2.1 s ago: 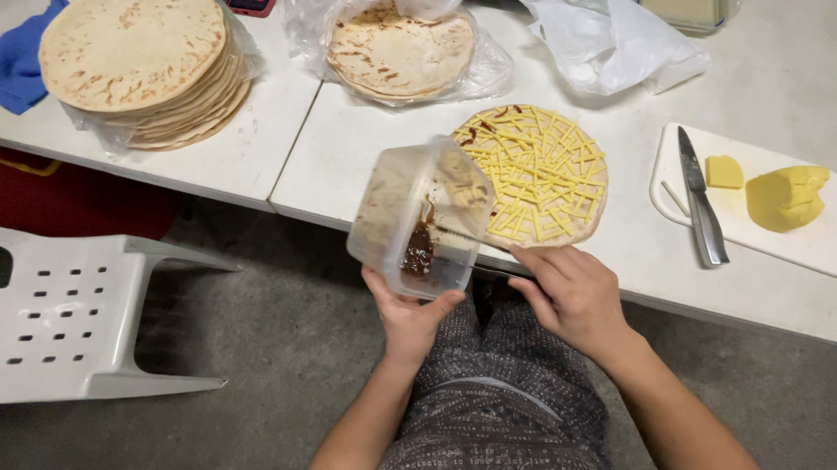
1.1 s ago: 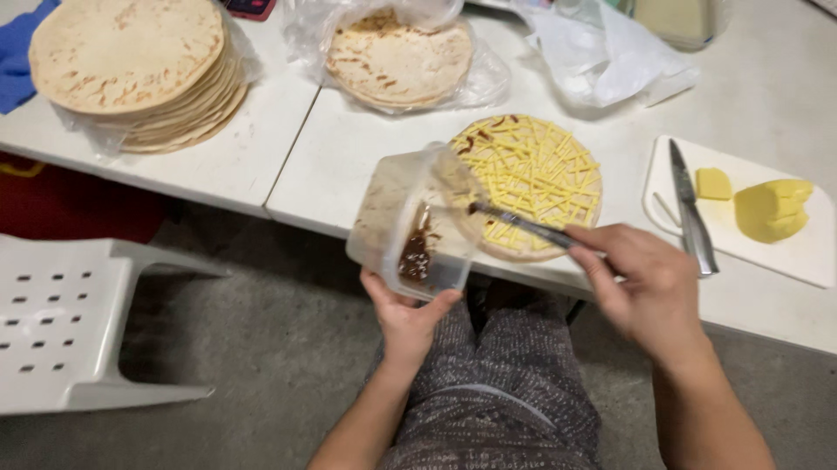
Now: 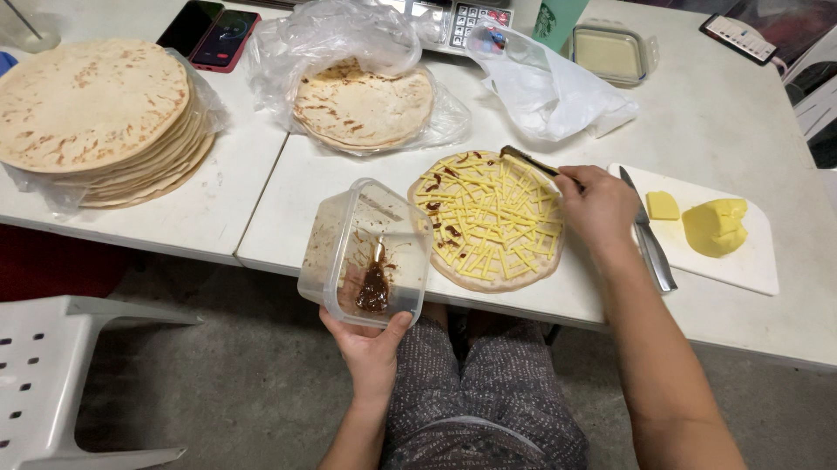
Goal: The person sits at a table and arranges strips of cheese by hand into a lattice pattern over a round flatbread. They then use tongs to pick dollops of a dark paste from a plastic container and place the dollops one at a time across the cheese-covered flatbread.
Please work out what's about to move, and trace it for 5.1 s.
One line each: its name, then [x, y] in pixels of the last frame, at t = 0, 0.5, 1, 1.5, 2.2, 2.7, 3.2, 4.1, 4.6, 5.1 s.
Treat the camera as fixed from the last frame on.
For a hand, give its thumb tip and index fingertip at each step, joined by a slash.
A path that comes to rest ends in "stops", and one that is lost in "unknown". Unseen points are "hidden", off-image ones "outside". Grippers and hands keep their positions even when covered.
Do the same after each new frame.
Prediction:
clear plastic container of dark paste: [365, 253] [366, 253] [364, 252] [363, 252] [363, 252] [363, 251] [370, 253] [411, 268] [410, 266] [391, 254]
metal tongs: [543, 167] [548, 169] [538, 166] [534, 167] [560, 170] [549, 176] [542, 167] [467, 274] [471, 284] [571, 193]
left hand: [406, 314]/[335, 284] [408, 315]/[337, 282] [404, 312]/[334, 282] [403, 313]/[335, 283] [404, 312]/[333, 281] [405, 313]/[334, 281] [411, 318]/[344, 282] [453, 344]/[372, 290] [452, 340]/[372, 288] [432, 320]/[360, 280]
right hand: [561, 179]/[564, 174] [563, 179]/[565, 173] [552, 174]/[554, 167] [544, 176]/[546, 171] [575, 183]/[581, 176] [559, 185]/[562, 179] [566, 185]/[568, 173] [492, 286]/[490, 268] [496, 292]/[489, 280] [590, 204]/[593, 194]

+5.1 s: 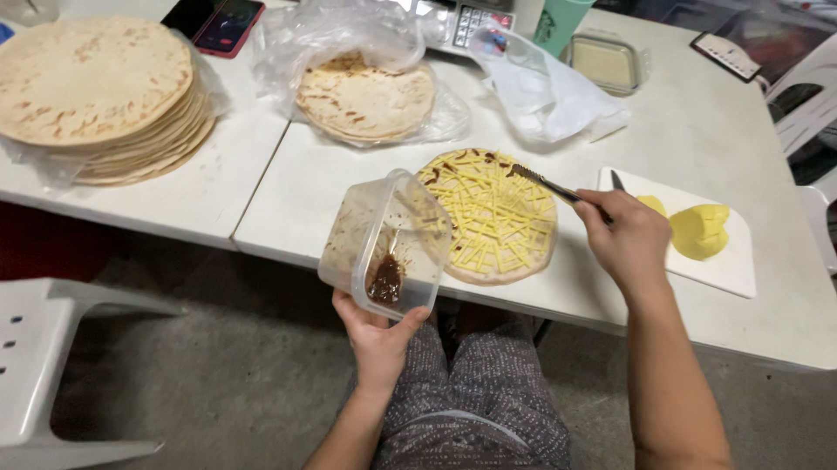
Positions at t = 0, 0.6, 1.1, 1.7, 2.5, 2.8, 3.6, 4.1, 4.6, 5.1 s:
clear plastic container of dark paste: [386, 244] [380, 244] [380, 246] [411, 258] [394, 250] [387, 249] [398, 251] [419, 263] stops
metal tongs: [562, 192] [572, 192] [594, 194] [468, 282] [581, 215] [578, 217] [589, 231] [469, 299] [473, 293] [494, 290]
left hand: [423, 310]/[354, 269] [418, 308]/[349, 270] [419, 310]/[350, 271] [450, 332]/[375, 277] [430, 316]/[361, 274] [423, 316]/[359, 277] [431, 320]/[363, 277] [455, 344]/[382, 282] [453, 335]/[382, 278] [453, 331]/[382, 278]
right hand: [580, 203]/[583, 194] [588, 203]/[589, 198] [612, 209]/[619, 200] [486, 295]/[483, 277] [600, 230]/[604, 219] [591, 232]/[596, 225] [615, 255]/[618, 239] [496, 314]/[496, 295] [501, 309]/[499, 292] [524, 305]/[521, 287]

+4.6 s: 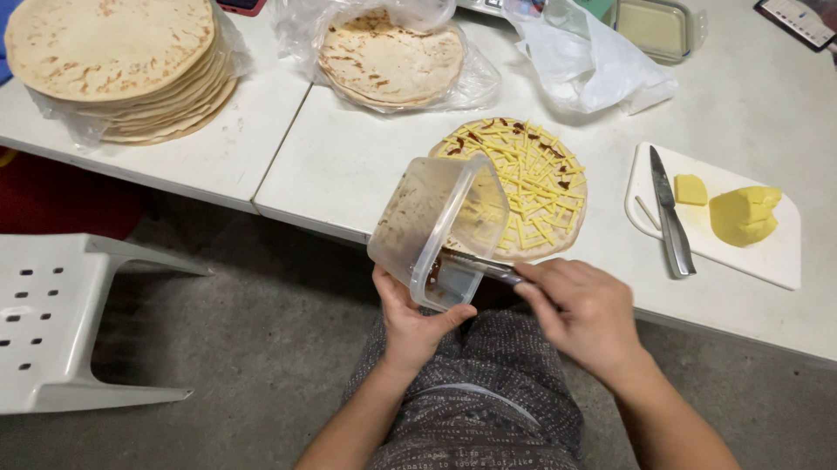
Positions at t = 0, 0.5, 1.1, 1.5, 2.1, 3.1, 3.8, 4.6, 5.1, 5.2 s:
metal tongs: [492, 268] [514, 266] [494, 281] [572, 243] [628, 220] [522, 283] [575, 255] [605, 246] [613, 239] [622, 232]
right hand: [520, 286]/[519, 268] [545, 283]/[542, 264] [515, 295]/[513, 273] [604, 263]/[600, 252] [649, 243]/[656, 232] [557, 306]/[556, 285] [608, 275]/[602, 263] [624, 262]/[628, 250] [631, 261]/[638, 250] [645, 262]/[655, 249]

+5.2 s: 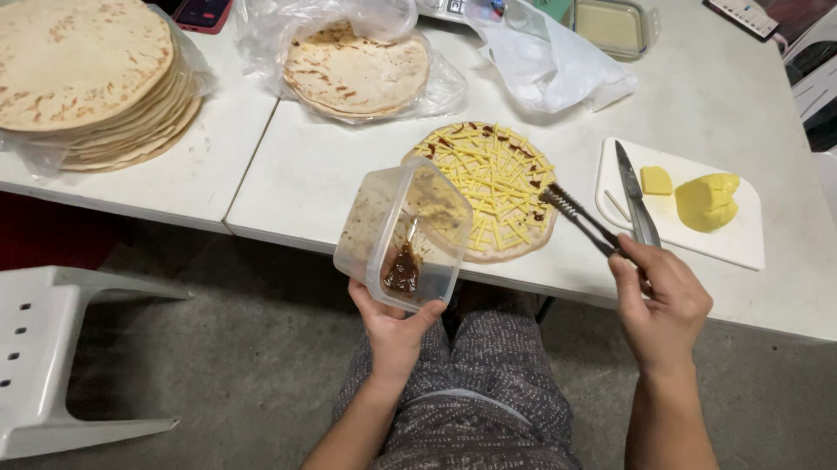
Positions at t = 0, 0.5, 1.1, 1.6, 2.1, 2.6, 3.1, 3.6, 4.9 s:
clear plastic container of dark paste: [404, 234] [423, 248] [404, 236] [405, 234] [407, 241] [422, 248] [402, 236] stops
metal tongs: [592, 227] [474, 282] [549, 251] [598, 242] [560, 246] [468, 288] [550, 250] [578, 250] [551, 250]
left hand: [439, 303]/[375, 262] [457, 329]/[387, 270] [442, 308]/[372, 263] [440, 305]/[375, 262] [442, 317]/[372, 267] [458, 329]/[388, 274] [441, 307]/[371, 262] stops
right hand: [616, 254]/[624, 241] [502, 298]/[499, 278] [582, 267]/[581, 257] [623, 263]/[627, 254] [588, 268]/[591, 252] [497, 306]/[492, 284] [586, 271]/[585, 256] [597, 266]/[602, 254] [574, 271]/[580, 258]

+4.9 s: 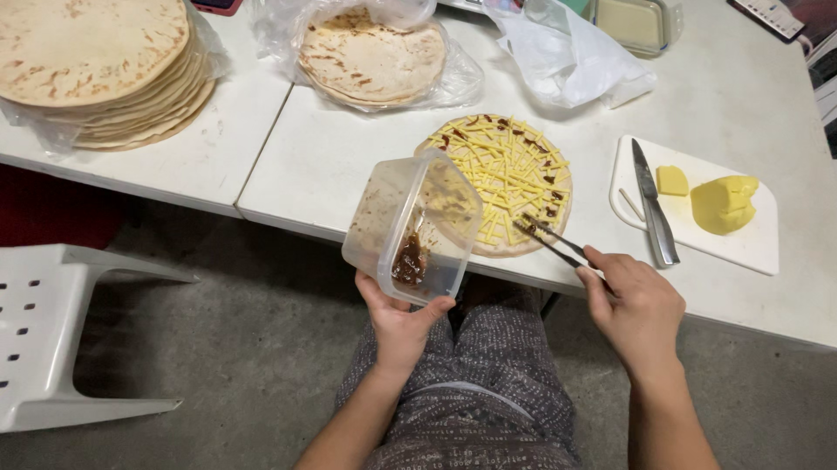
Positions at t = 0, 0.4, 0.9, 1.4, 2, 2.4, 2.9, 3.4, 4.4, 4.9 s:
clear plastic container of dark paste: [413, 227] [434, 238] [430, 235] [414, 227] [411, 228] [409, 227] [418, 230] [431, 238] [405, 227] [427, 236]
metal tongs: [562, 247] [494, 280] [500, 269] [562, 258] [563, 250] [560, 250] [528, 266] [479, 271] [560, 243] [476, 270]
left hand: [447, 301]/[382, 253] [466, 320]/[397, 261] [464, 313]/[393, 258] [450, 301]/[383, 253] [447, 299]/[380, 253] [445, 298]/[378, 253] [454, 306]/[383, 254] [466, 318]/[397, 260] [442, 298]/[373, 251] [463, 317]/[391, 258]
right hand: [585, 270]/[591, 256] [527, 301]/[526, 281] [530, 284]/[529, 269] [583, 272]/[586, 258] [586, 265]/[587, 253] [583, 266]/[585, 254] [563, 285]/[560, 267] [501, 287]/[499, 268] [593, 263]/[595, 249] [491, 283]/[492, 263]

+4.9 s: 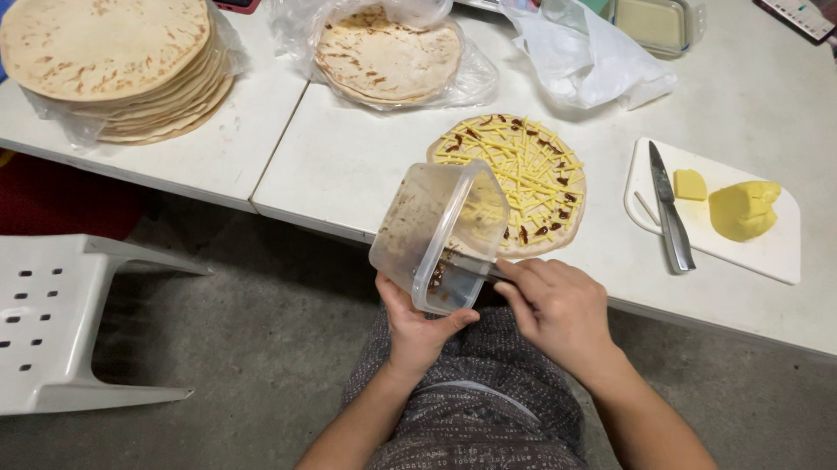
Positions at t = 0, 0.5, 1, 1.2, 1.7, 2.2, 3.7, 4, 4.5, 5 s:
clear plastic container of dark paste: [438, 235] [415, 223] [409, 220] [405, 220] [412, 229] [415, 228] [395, 110] [438, 131] [442, 130] [408, 114]
metal tongs: [487, 270] [531, 240] [551, 238] [536, 246] [480, 258] [461, 263] [548, 141] [481, 178] [480, 169] [544, 136]
left hand: [472, 316]/[402, 256] [452, 294]/[380, 248] [446, 291]/[376, 245] [441, 291]/[373, 248] [446, 305]/[373, 253] [449, 308]/[375, 253] [426, 178]/[359, 141] [454, 211]/[395, 148] [455, 209]/[400, 145] [438, 182]/[376, 144]
right hand: [501, 283]/[503, 263] [559, 256]/[561, 241] [577, 257]/[578, 244] [560, 261]/[563, 249] [512, 280]/[512, 254] [489, 279]/[484, 257] [572, 164]/[575, 151] [509, 199]/[510, 180] [506, 186]/[506, 172] [558, 151]/[562, 139]

